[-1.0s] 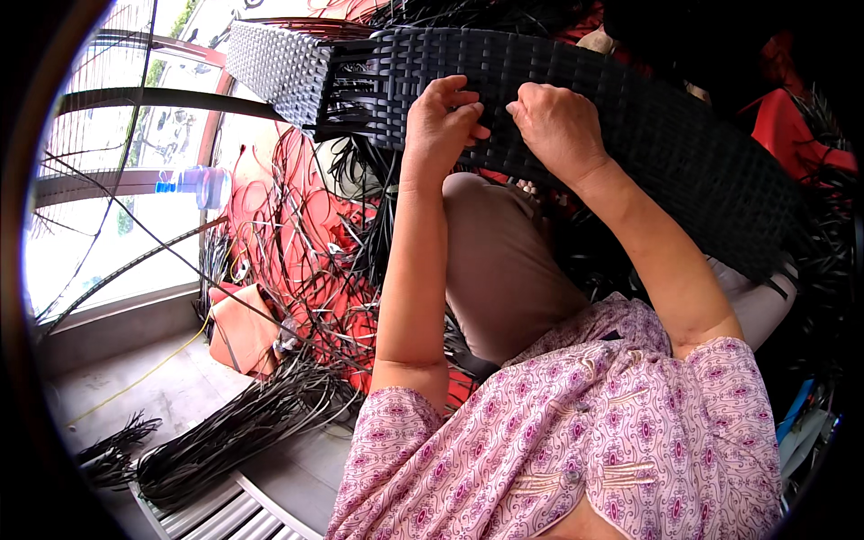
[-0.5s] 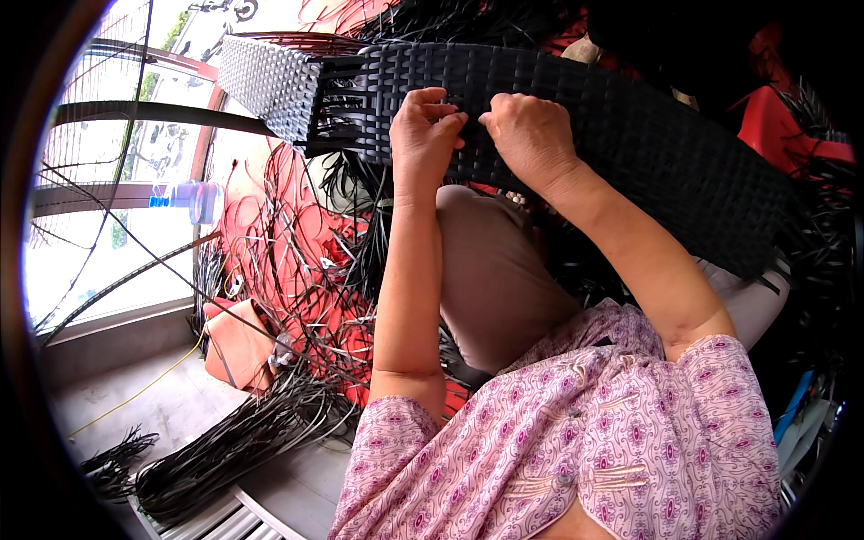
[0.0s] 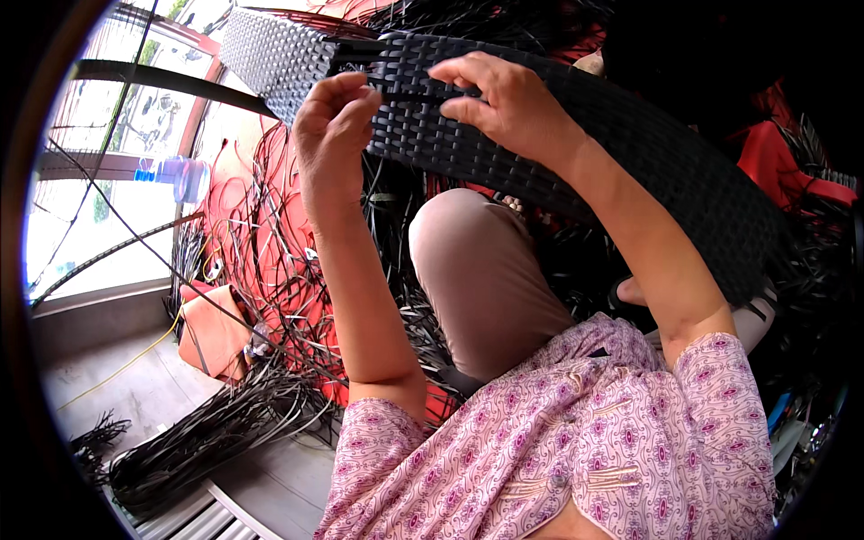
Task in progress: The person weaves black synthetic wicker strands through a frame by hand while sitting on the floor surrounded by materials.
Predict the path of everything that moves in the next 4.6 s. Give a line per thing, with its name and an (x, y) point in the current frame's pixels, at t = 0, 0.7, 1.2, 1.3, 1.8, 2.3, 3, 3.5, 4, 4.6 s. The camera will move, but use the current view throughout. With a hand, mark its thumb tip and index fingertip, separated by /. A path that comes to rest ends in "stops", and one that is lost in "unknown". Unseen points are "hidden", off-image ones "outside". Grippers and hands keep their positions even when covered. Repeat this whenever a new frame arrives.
black synthetic wicker strand: (409, 97) (455, 105) (453, 107) (453, 107) (455, 104) (448, 104) (388, 84) (419, 93) stops
left hand: (368, 94)/(359, 80) (434, 104)/(433, 95) (437, 109)/(435, 96) (437, 111)/(435, 97) (437, 107)/(435, 95) (436, 107)/(431, 93) (369, 84)/(362, 74) (402, 98)/(402, 91) (407, 102)/(405, 86) (411, 102)/(408, 84)
right hand: (448, 107)/(441, 80) (477, 99)/(491, 105) (474, 100)/(491, 107) (475, 100)/(491, 107) (467, 102)/(489, 109) (458, 103)/(480, 106) (410, 92)/(409, 79) (437, 91)/(454, 96) (438, 90)/(457, 91) (431, 94)/(451, 95)

